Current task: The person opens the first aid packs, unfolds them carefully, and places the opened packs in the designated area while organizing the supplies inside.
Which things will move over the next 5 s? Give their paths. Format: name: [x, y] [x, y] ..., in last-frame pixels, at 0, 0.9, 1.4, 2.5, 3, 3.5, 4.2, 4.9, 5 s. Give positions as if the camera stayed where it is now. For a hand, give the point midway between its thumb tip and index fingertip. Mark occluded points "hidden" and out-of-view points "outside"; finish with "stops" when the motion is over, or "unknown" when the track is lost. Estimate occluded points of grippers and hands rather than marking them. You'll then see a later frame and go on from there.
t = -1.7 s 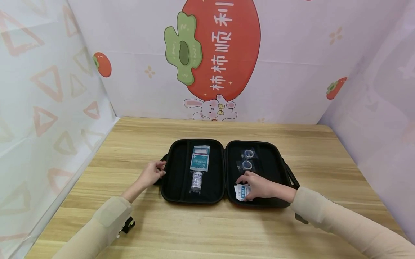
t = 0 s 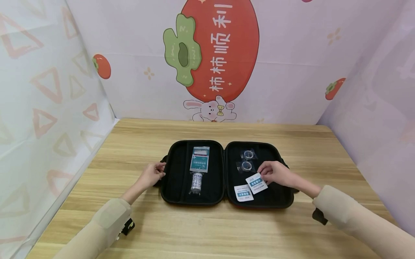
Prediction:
white and teal wipe packet: [257, 183] [267, 174] [276, 173] [268, 178] [260, 179] [257, 180] [254, 179] stops
right hand: [261, 176] [274, 169] [281, 167] [274, 174] [268, 176] [265, 176] [262, 176] [265, 174] [265, 174]

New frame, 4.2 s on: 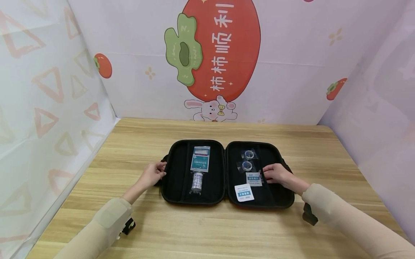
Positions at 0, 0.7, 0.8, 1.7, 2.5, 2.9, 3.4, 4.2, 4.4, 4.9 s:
right hand: [262, 176] [265, 174] [266, 174] [265, 171] [251, 182] [244, 186] [240, 192] [240, 194] [241, 194] [245, 189]

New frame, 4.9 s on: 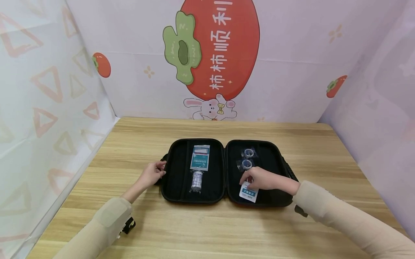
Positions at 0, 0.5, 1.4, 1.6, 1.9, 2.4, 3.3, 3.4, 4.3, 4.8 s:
white and teal wipe packet: [249, 191] [256, 191] [262, 187] [265, 188] [269, 186] [278, 183] [279, 188] [278, 188] [264, 190] [261, 190]
right hand: [245, 188] [255, 186] [265, 182] [267, 182] [273, 180] [286, 182] [285, 187] [284, 187] [273, 191] [272, 191]

